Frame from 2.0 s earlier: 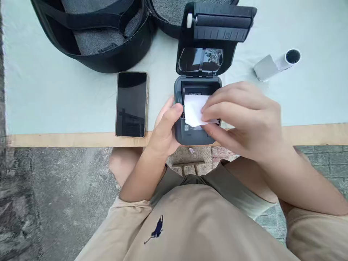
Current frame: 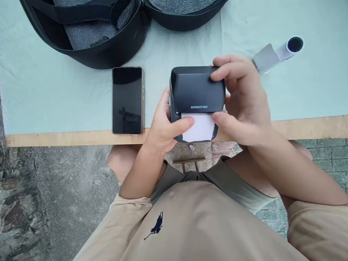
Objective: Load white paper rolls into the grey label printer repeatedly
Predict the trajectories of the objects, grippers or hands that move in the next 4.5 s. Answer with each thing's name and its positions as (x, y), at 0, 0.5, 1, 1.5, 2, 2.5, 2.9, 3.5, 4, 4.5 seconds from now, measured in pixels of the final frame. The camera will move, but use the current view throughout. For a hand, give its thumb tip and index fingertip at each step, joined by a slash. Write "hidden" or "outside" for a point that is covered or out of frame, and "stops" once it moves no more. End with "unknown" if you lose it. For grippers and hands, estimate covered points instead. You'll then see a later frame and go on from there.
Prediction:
grey label printer: (196, 102) (198, 107) (197, 106) (197, 106) (200, 98) (201, 97) (197, 96) stops
white paper roll with small core: (198, 126) (196, 136) (198, 132) (194, 132) (200, 107) (206, 111) (213, 100) (240, 77) (230, 84) (234, 81)
left hand: (194, 122)/(186, 89) (183, 110)/(191, 92) (153, 92)/(193, 90) (156, 91)/(188, 94) (179, 99)/(192, 96) (189, 100)/(202, 91) (181, 96)/(194, 85) (164, 89)/(190, 80) (169, 89)/(189, 78) (168, 89)/(188, 80)
right hand: (211, 118)/(209, 82) (206, 123)/(210, 76) (219, 108)/(214, 65) (205, 130)/(208, 79) (273, 39)/(307, 46) (211, 109)/(205, 97) (220, 110)/(218, 85) (224, 92)/(229, 77) (219, 101)/(222, 64) unknown

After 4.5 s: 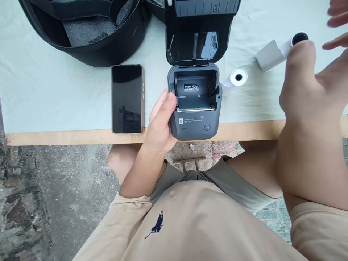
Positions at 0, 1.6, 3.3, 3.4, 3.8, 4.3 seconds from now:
grey label printer: (195, 94) (196, 94) (199, 95) (199, 95) (194, 101) (195, 105)
white paper roll with wide black core: (283, 50) (218, 90) (200, 111) (200, 111) (196, 128) (192, 137)
left hand: (168, 87)/(189, 78) (178, 89)/(192, 84) (201, 117)/(192, 90) (202, 119)/(192, 90) (190, 111)/(188, 89) (188, 106)/(190, 87)

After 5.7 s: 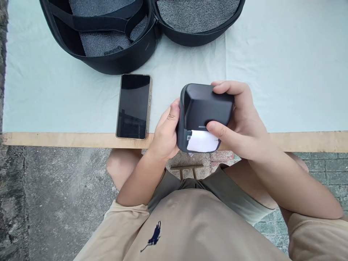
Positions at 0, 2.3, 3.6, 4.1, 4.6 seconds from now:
grey label printer: (204, 116) (206, 108) (203, 108) stops
white paper roll with small core: (239, 99) (239, 99) (240, 88) hidden hidden
white paper roll with wide black core: (203, 141) (316, 60) (280, 81) stops
left hand: (174, 99)/(198, 103) (185, 105)/(198, 99) (183, 103)/(196, 105) (180, 105)/(195, 104) (187, 105)/(198, 101)
right hand: (207, 128)/(212, 94) (302, 62)/(321, 39) (242, 96)/(239, 83) (240, 98)/(263, 58) (223, 121)/(223, 102)

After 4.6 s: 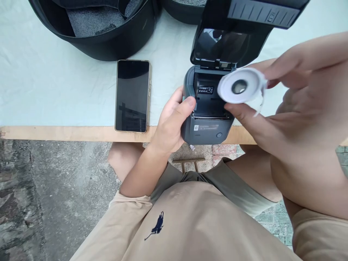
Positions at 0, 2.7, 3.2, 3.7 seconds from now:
grey label printer: (210, 96) (212, 101) (220, 104) (219, 103)
white paper roll with small core: (241, 87) (217, 131) (225, 146) (219, 139)
left hand: (192, 92)/(204, 88) (216, 129)/(201, 89) (215, 110)/(211, 92) (209, 96)/(216, 78)

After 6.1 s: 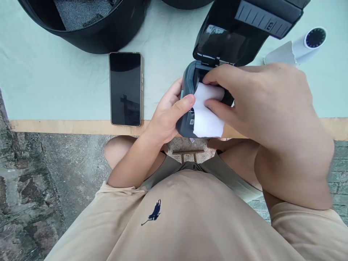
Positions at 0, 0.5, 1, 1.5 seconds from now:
white paper roll with small core: (208, 103) (301, 64) (262, 74) (246, 79)
left hand: (194, 89)/(204, 75) (188, 84)/(201, 78) (183, 83)/(200, 75) (182, 84)/(200, 69)

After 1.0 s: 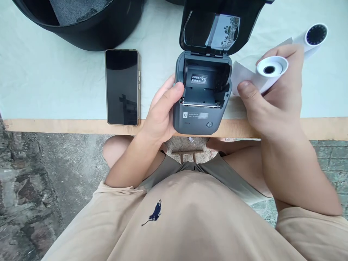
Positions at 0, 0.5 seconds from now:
white paper roll with small core: (261, 72) (244, 77)

